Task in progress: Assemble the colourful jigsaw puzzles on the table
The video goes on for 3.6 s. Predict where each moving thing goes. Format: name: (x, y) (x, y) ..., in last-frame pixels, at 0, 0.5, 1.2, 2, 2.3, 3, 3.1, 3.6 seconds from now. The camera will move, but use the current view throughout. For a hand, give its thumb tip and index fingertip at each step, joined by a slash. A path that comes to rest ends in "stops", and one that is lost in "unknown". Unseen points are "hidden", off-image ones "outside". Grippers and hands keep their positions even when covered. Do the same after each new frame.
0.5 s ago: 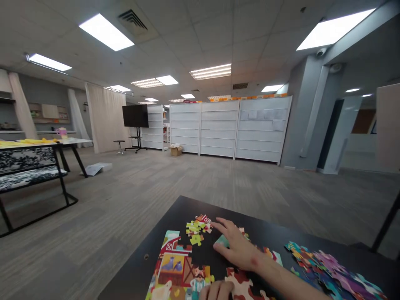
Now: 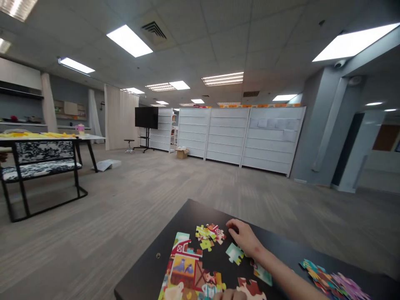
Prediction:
cow face puzzle piece: (220, 237) (225, 234) (232, 288) (230, 285) (232, 285) stops
red barn window puzzle piece: (213, 228) (213, 228) (213, 228) (213, 228) (213, 228) (213, 228) (213, 228) (221, 233)
right hand: (229, 231)/(225, 229) (225, 231)/(227, 230) (242, 283)/(237, 285) (236, 295)/(227, 290) (235, 297)/outside (243, 293)/(235, 299) (243, 293)/outside (220, 242)/(214, 224)

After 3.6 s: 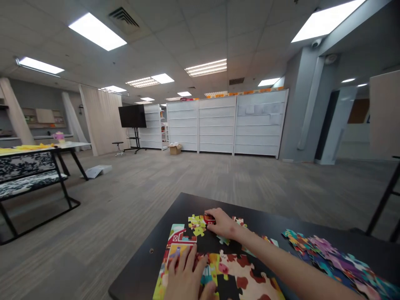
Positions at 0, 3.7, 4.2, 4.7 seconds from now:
red barn window puzzle piece: (209, 219) (202, 239) stops
pale blue sky puzzle piece: (223, 240) (223, 240) (225, 227) (219, 224)
right hand: (211, 228)/(204, 212) (203, 203)/(198, 205) (236, 232)/(233, 227) (226, 224)/(225, 221)

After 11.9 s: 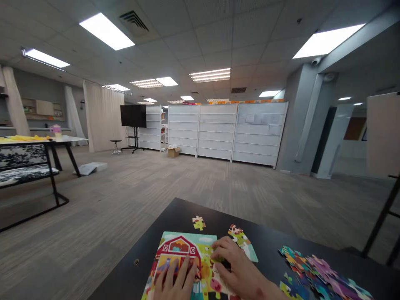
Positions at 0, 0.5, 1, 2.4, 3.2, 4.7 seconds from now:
green and brown puzzle piece: (199, 223) (199, 223) (195, 219) (224, 279) outside hidden
right hand: (220, 264)/(212, 266) (221, 258)/(212, 254) (193, 216)/(195, 213) (224, 286)/(223, 283) outside (247, 252)/(244, 251)

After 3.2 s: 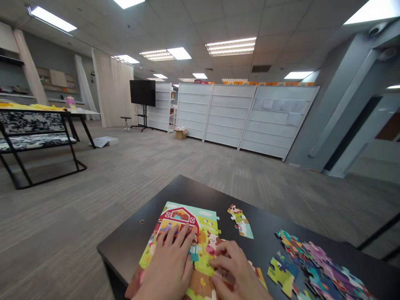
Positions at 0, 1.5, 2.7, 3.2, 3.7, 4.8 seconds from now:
green sheep puzzle piece: (239, 219) (241, 225) (248, 210) (266, 205) (264, 228) (264, 228)
green grass puzzle piece: (281, 276) (281, 276) (281, 276) (281, 276) (285, 274) (223, 221)
right hand: (218, 279)/(208, 268) (245, 230)/(242, 228) (256, 214)/(255, 213) (273, 212)/(271, 214) (290, 285)/(273, 259) (224, 219)/(221, 218)

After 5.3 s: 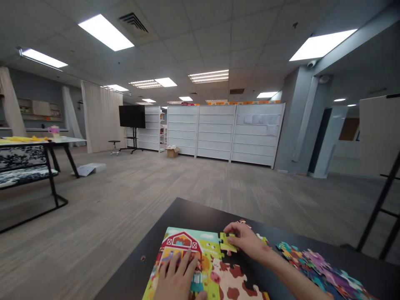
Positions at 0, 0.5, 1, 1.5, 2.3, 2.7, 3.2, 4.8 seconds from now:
green sheep puzzle piece: (263, 241) (263, 241) (263, 241) (263, 242) (255, 246) (238, 256) (243, 259) (243, 259)
green grass puzzle piece: (228, 242) (225, 253) stops
right hand: (228, 241)/(223, 237) (232, 253)/(226, 252) (231, 263)/(224, 257) (262, 245)/(259, 239) (261, 254)/(251, 243) (253, 265)/(239, 259) (268, 236)/(257, 221) outside

